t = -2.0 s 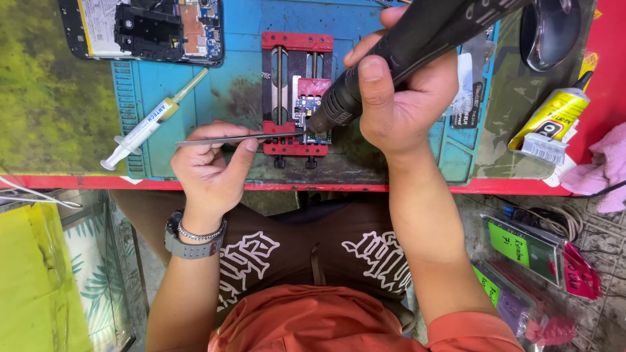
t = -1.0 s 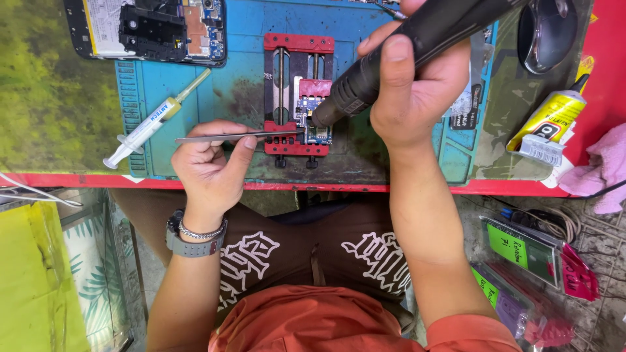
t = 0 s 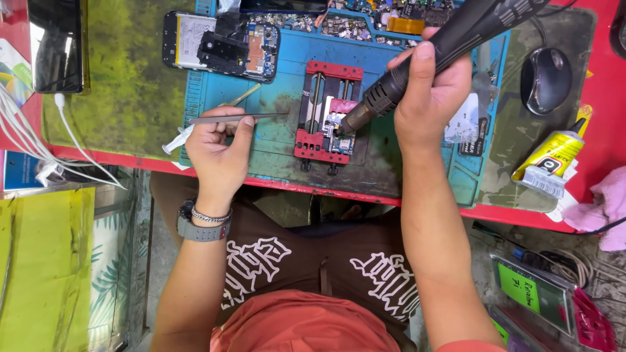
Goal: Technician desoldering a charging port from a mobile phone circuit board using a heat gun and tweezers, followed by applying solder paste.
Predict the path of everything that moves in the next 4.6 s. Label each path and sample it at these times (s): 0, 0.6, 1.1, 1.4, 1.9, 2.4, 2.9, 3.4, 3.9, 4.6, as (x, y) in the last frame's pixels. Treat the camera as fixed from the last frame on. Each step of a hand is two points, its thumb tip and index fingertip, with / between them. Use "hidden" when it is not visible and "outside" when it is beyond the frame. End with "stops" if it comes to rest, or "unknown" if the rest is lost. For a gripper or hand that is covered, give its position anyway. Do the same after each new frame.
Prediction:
black hot air gun: (438, 54) (422, 64) (413, 68) (410, 71) stops
metal tweezers: (240, 117) (270, 143) (278, 141) stops
left hand: (248, 118)/(243, 113) (281, 147)/(277, 139) (288, 144)/(285, 139) stops
right hand: (425, 49)/(427, 34) (404, 66)/(408, 46) (398, 67)/(406, 48) (393, 70)/(402, 51) (394, 72)/(402, 53) (398, 71)/(405, 51) stops

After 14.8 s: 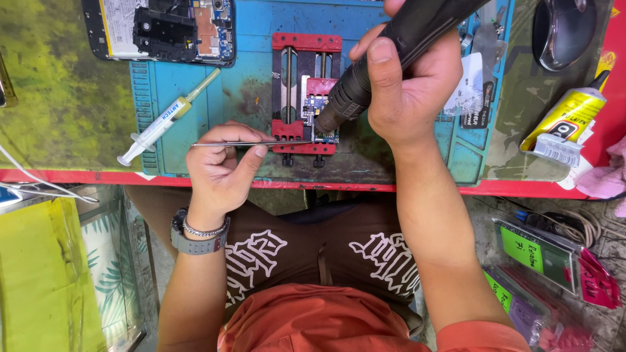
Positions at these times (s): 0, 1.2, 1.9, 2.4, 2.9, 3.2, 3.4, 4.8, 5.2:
black hot air gun: (398, 45) (401, 44) (403, 43) (405, 48) (410, 47) (419, 44) (420, 43) (418, 41) (415, 45)
right hand: (382, 44)/(391, 13) (379, 46)/(388, 12) (364, 69)/(378, 29) (363, 76)/(372, 34) (369, 63)/(383, 29) (381, 60)/(394, 20) (385, 57)/(398, 16) (384, 52)/(400, 12) (382, 57)/(393, 19)

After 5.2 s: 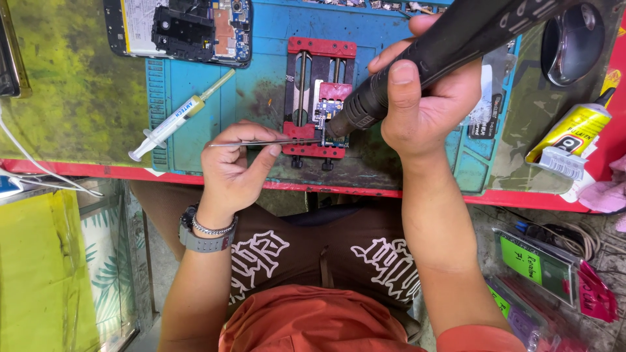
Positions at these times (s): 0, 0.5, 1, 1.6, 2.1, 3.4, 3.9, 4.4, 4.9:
black hot air gun: (435, 56) (437, 51) (434, 53) (431, 55) (426, 54) (424, 64) (432, 63) (441, 60) (492, 30)
metal tweezers: (264, 143) (263, 143) (261, 143) (260, 141) (263, 146) (252, 146) (252, 140) stops
left hand: (277, 143)/(273, 139) (277, 143)/(272, 139) (273, 143)/(270, 140) (273, 142)/(269, 135) (275, 146)/(271, 142) (254, 151)/(261, 149) (257, 144)/(263, 139) (261, 143)/(265, 137) (260, 139)/(264, 133)
right hand: (403, 66)/(414, 30) (410, 58)/(422, 24) (400, 67)/(411, 30) (400, 65)/(411, 28) (391, 66)/(404, 34) (403, 70)/(422, 33) (411, 67)/(431, 29) (425, 60)/(441, 25) (509, 18)/outside

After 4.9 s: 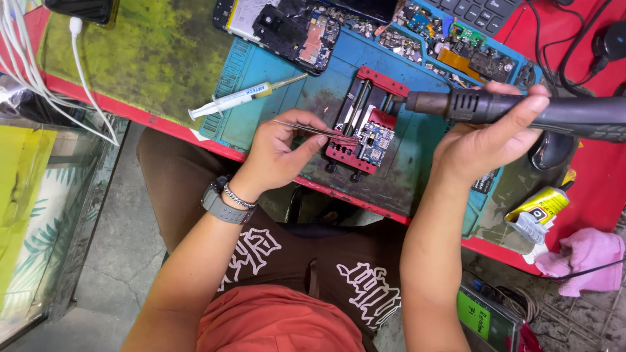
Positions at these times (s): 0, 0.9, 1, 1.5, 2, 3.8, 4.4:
black hot air gun: (523, 110) (555, 116) (558, 117) (568, 120) (555, 115) hidden hidden
metal tweezers: (316, 131) (201, 113) (206, 115) (213, 105) (187, 119) (235, 123) (316, 140)
solder paste syringe: (242, 97) (242, 97) (242, 97) (265, 107) (289, 109) (279, 86) (279, 86)
left hand: (322, 136)/(325, 133) (222, 111)/(225, 95) (234, 118)/(233, 93) (248, 129)/(251, 104) (262, 130)/(262, 104) (273, 113)/(283, 91) (353, 246)/(366, 236)
right hand: (540, 106)/(536, 88) (558, 113)/(527, 95) (560, 114)/(529, 96) (582, 124)/(556, 98) (609, 123)/(582, 99) outside (352, 269)/(345, 264)

